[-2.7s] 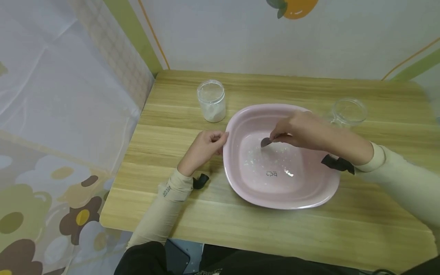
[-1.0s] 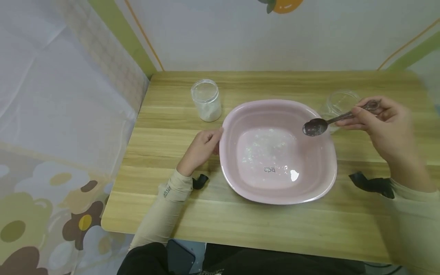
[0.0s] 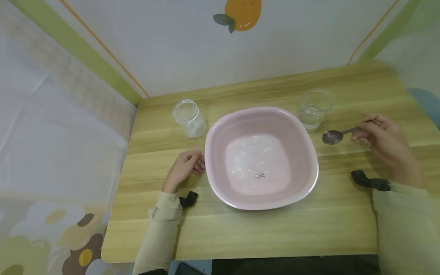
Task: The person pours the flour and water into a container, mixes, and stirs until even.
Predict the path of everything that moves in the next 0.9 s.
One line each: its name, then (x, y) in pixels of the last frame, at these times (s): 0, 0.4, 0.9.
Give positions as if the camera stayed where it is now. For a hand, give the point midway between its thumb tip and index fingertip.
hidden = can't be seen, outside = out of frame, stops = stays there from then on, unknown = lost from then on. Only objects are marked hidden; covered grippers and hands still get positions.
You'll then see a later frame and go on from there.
dark brown spoon: (349, 131) (342, 135) (339, 138)
right hand: (360, 124) (349, 128) (343, 135)

